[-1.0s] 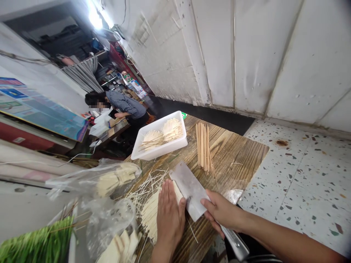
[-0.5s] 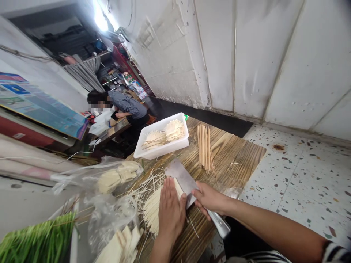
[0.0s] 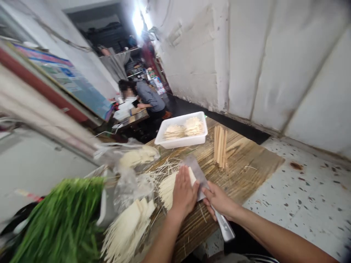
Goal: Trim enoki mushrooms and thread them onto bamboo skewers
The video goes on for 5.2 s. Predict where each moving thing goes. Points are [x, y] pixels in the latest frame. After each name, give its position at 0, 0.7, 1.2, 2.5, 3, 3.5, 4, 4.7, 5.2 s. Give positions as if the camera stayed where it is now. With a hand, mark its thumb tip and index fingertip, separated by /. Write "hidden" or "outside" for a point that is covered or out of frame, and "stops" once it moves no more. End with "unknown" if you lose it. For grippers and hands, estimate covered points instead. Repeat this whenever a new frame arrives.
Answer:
steel cleaver: [202, 186] [135, 225] [176, 197] [215, 188] stops
bunch of pale enoki strands: [177, 187] [70, 262] [122, 228] [166, 188] stops
left hand: [197, 182]/[189, 167] [123, 223]/[111, 203] [136, 216]/[125, 204] [197, 181]/[189, 166] [195, 182]/[190, 166] stops
right hand: [199, 189]/[203, 192] [131, 230]/[132, 231] [180, 203]/[183, 203] [217, 191]/[221, 198] [218, 190]/[222, 198] [216, 191]/[220, 199] [217, 192]/[220, 201] [218, 193]/[222, 201] [214, 192]/[218, 197]

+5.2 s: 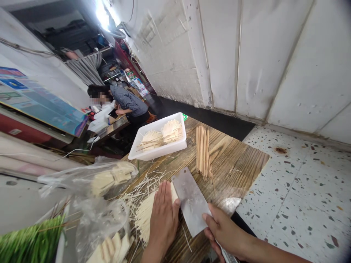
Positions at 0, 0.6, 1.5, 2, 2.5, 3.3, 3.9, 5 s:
steel cleaver: [195, 209] [184, 198] [180, 216] outside outside [196, 204] [193, 201] [192, 203]
bunch of pale enoki strands: [151, 211] [148, 215] [132, 233] hidden outside outside stops
left hand: [175, 201]/[169, 183] [174, 200]/[167, 183] [172, 201]/[164, 183] outside/[52, 252] outside/[97, 244] [181, 200]/[169, 184] [176, 198]/[166, 182] [173, 198]/[167, 181]
right hand: [195, 214]/[202, 217] [190, 205]/[191, 207] [172, 220]/[177, 220] outside outside [200, 209]/[206, 214] [197, 207]/[204, 213] [197, 210]/[202, 214]

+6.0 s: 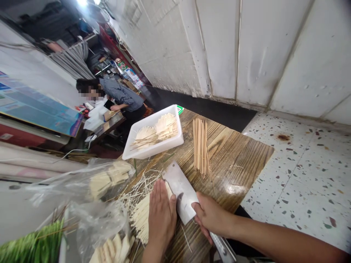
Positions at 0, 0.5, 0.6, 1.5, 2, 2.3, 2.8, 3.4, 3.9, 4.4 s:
steel cleaver: [185, 199] [185, 208] [186, 212] outside outside [142, 244] [193, 204] [191, 203] stops
bunch of pale enoki strands: [148, 212] [147, 214] [147, 214] outside outside outside outside stops
left hand: [172, 197]/[163, 181] [172, 197]/[162, 181] [172, 196]/[162, 181] [93, 258]/[66, 228] outside/[89, 255] outside/[82, 257] [176, 199]/[163, 184] [172, 197]/[162, 183] [167, 198]/[160, 184] [168, 198]/[160, 184]
right hand: [192, 207]/[195, 211] [188, 212]/[190, 214] [188, 216]/[191, 218] outside outside [152, 249]/[153, 252] [198, 209]/[202, 212] [197, 208]/[200, 211] [198, 209]/[200, 213] [198, 212]/[199, 213]

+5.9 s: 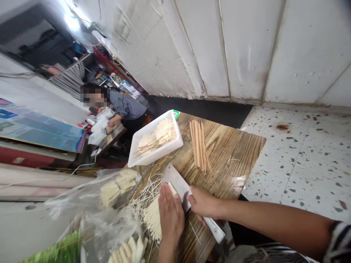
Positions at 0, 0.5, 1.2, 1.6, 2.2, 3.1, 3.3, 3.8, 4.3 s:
steel cleaver: [183, 192] [179, 198] outside outside [171, 204] [194, 196] stops
bunch of pale enoki strands: [159, 213] [158, 214] outside outside outside outside stops
right hand: [190, 201]/[189, 204] [181, 209]/[181, 212] outside outside [175, 208]/[180, 210] [201, 198]/[204, 201] [202, 197]/[204, 200] [202, 200]/[204, 202] [201, 201]/[202, 202]

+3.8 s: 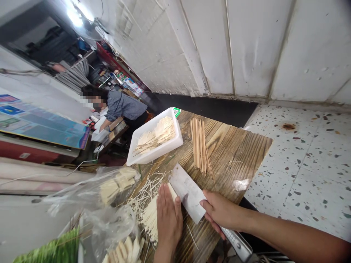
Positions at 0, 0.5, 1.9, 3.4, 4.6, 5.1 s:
steel cleaver: [192, 199] [191, 198] [177, 205] [182, 193] [189, 194] [190, 194]
bunch of pale enoki strands: [155, 213] [155, 213] [158, 212] outside outside outside
left hand: [176, 199]/[166, 185] [176, 199]/[166, 185] [175, 198]/[164, 185] [117, 255]/[95, 250] [176, 192]/[164, 185] [175, 194]/[164, 184]
right hand: [200, 204]/[203, 206] [199, 204]/[201, 206] [176, 214]/[177, 214] [188, 198]/[189, 203] [197, 196]/[198, 198] [198, 197]/[199, 199]

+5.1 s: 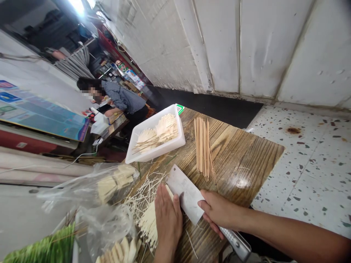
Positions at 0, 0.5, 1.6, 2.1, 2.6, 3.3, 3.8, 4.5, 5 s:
steel cleaver: [191, 199] [191, 200] [189, 204] [187, 207] [182, 217] outside outside [192, 200] [191, 201]
bunch of pale enoki strands: [154, 216] [154, 216] [154, 216] [151, 222] [145, 229] outside outside outside outside
left hand: [175, 197]/[163, 186] [175, 197]/[163, 185] [175, 196]/[163, 186] [174, 195]/[163, 186] [172, 197]/[161, 186] outside outside/[94, 261] [177, 198]/[163, 187] [175, 198]/[162, 189]
right hand: [199, 204]/[201, 206] [199, 203]/[200, 207] [193, 208]/[193, 207] [189, 211]/[188, 211] [183, 231]/[184, 226] outside outside [200, 204]/[201, 206] [198, 205]/[200, 206]

